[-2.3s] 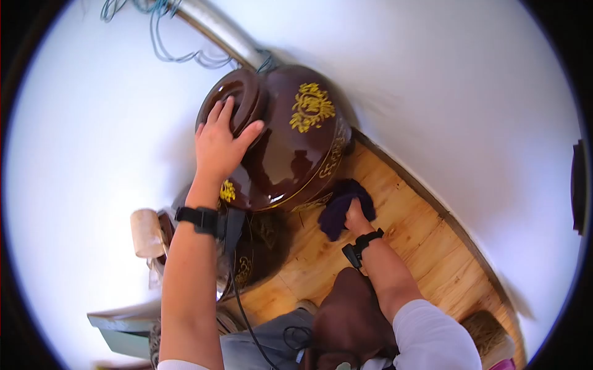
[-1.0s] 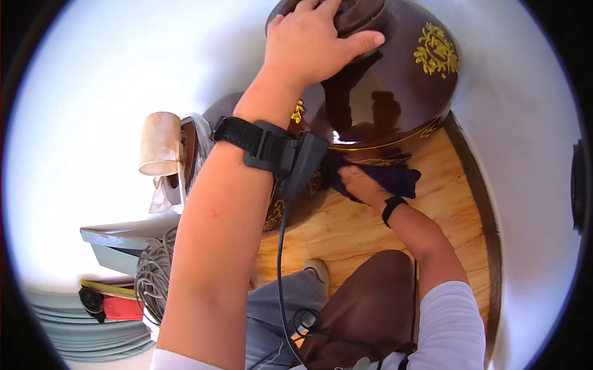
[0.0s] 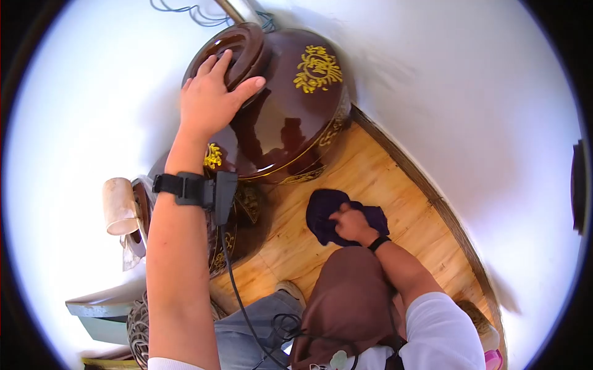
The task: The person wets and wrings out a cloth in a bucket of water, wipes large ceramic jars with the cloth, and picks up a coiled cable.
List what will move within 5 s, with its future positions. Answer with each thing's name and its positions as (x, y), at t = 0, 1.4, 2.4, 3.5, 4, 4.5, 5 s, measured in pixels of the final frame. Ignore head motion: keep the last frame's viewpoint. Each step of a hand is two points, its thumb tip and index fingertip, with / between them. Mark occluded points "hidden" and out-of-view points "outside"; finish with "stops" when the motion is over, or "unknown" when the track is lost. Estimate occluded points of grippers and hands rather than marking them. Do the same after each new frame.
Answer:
purple cloth: (339, 218) (166, 213) (186, 236) (198, 307) (190, 316) (147, 265) (136, 187)
left hand: (260, 81)/(223, 52) (152, 253)/(129, 245) (134, 276)/(111, 266) (195, 323)/(193, 303) (175, 313)/(175, 304) (157, 272)/(150, 260) (151, 202)/(151, 200)
right hand: (342, 226)/(337, 220) (180, 246)/(165, 221) (196, 230)/(178, 213) (198, 307)/(188, 294) (125, 296)/(104, 288) (145, 261)/(127, 248) (145, 258)/(128, 242)

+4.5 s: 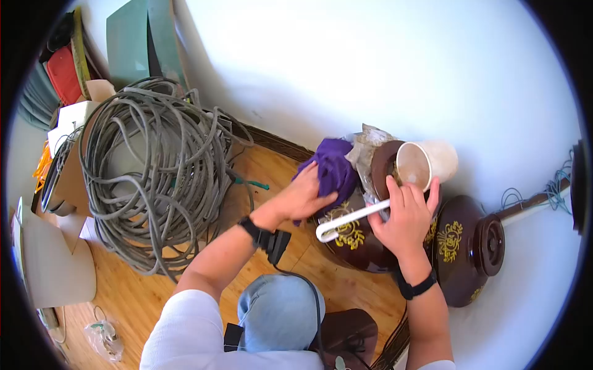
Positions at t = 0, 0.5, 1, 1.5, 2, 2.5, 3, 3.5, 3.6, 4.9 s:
purple cloth: (332, 171) (390, 125) (361, 121) (319, 250) (302, 218) (386, 141) (370, 138) (293, 230) (290, 201) (296, 229)
white ladle with hooked handle: (423, 166) (424, 166) (422, 163) (424, 162) (440, 177) (440, 176) (438, 174) stops
left hand: (335, 197)/(341, 177) (378, 149)/(374, 142) (354, 164)/(363, 143) (317, 264)/(327, 245) (253, 172)/(264, 148) (389, 139)/(409, 101) (366, 140)/(365, 137) (288, 201)/(297, 201) (280, 159)/(292, 153) (308, 233)/(321, 237)
right hand: (376, 205)/(393, 180) (376, 202)/(394, 176) (378, 203)/(395, 179) (380, 207)/(396, 185) (391, 204)/(403, 206) (391, 209)/(403, 209) (390, 208)/(401, 207) (388, 208)/(398, 207) (387, 207)/(398, 207) (383, 205)/(393, 200)

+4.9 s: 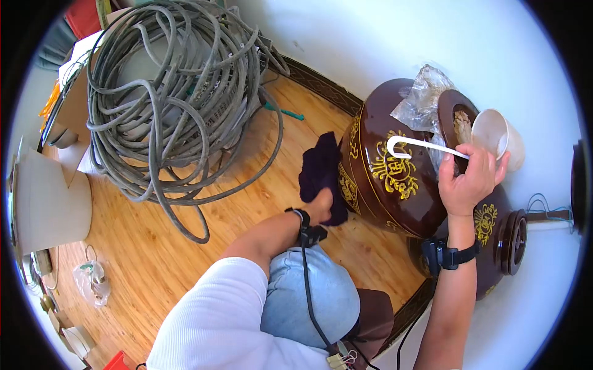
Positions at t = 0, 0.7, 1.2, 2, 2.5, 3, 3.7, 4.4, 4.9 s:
purple cloth: (322, 174) (341, 181) (342, 203) (413, 251) (376, 237) (353, 232) (363, 239) (403, 246) (361, 230)
left hand: (334, 180)/(347, 188) (348, 159)/(354, 154) (348, 194)/(355, 177) (422, 249)/(469, 240) (410, 232)/(459, 219) (412, 235)/(459, 220) unknown
right hand: (450, 152)/(462, 150) (451, 153)/(462, 152) (500, 198)/(514, 191) (421, 250)/(425, 241) (394, 220)/(381, 221) (367, 225)/(358, 220) (350, 215)/(350, 213) (417, 236)/(414, 233) (392, 226)/(387, 227)

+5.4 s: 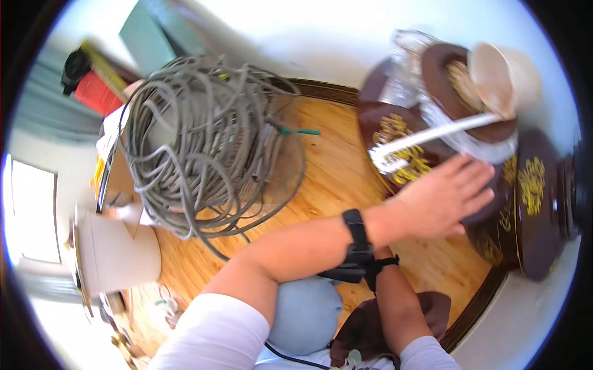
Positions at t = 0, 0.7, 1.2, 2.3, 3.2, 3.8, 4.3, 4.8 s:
purple cloth: (394, 225) (367, 223) hidden (306, 210) (382, 88) (371, 210) (362, 183) (364, 210)
left hand: (460, 234)/(490, 192) (461, 224)/(487, 189) (460, 207)/(482, 185) (300, 207)/(309, 195) (378, 73)/(383, 82) (364, 203)/(386, 207) (356, 179)/(370, 187) (351, 207)/(360, 212)
right hand: (364, 210)/(376, 197) (370, 235)/(374, 215) (372, 280)/(374, 260) (418, 34)/(424, 1) (431, 114)/(427, 63) (430, 111)/(433, 66) (428, 110)/(432, 66) (426, 105)/(445, 69)

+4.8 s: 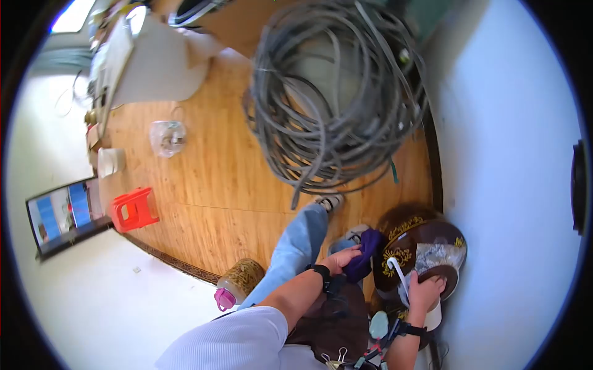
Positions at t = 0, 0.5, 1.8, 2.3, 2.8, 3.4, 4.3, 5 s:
purple cloth: (364, 253) (266, 252) (118, 249) (109, 232) (105, 223) hidden hidden hidden
left hand: (363, 253)/(362, 246) (263, 250)/(265, 237) (114, 249)/(116, 246) (106, 233)/(107, 230) (103, 227)/(105, 225) (75, 197)/(77, 193) (80, 295)/(84, 296) (76, 293)/(81, 293)
right hand: (416, 274)/(440, 276) (428, 269)/(432, 267) (100, 177)/(104, 170) (97, 188)/(100, 182) (88, 185)/(92, 181) (91, 192)/(94, 191) (135, 250)/(137, 251) (151, 245)/(154, 246)

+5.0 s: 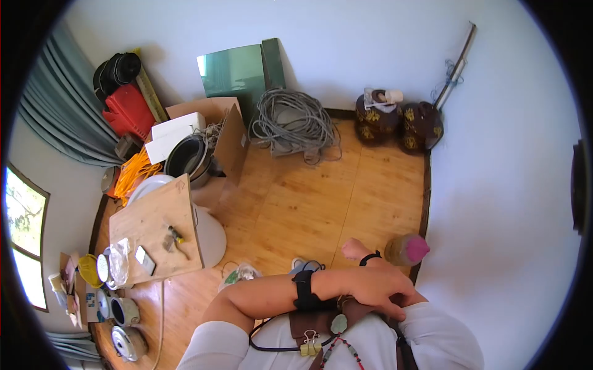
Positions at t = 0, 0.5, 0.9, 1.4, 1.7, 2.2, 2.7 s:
coiled gray cable: (292, 123) (292, 123) (292, 123) (292, 121) (291, 122) (292, 125) (302, 135)
left hand: (400, 320)/(398, 306) (331, 149)/(341, 141) (263, 121)/(264, 128) (271, 116)/(262, 123) (266, 117)/(261, 120) (267, 119)/(260, 123) (279, 142)/(274, 147)
right hand: (343, 251)/(345, 254) (326, 175)/(324, 178) (314, 135)/(316, 138) (319, 120)/(335, 125) (321, 122)/(332, 133) (326, 124)/(331, 133) (336, 124)/(344, 131)

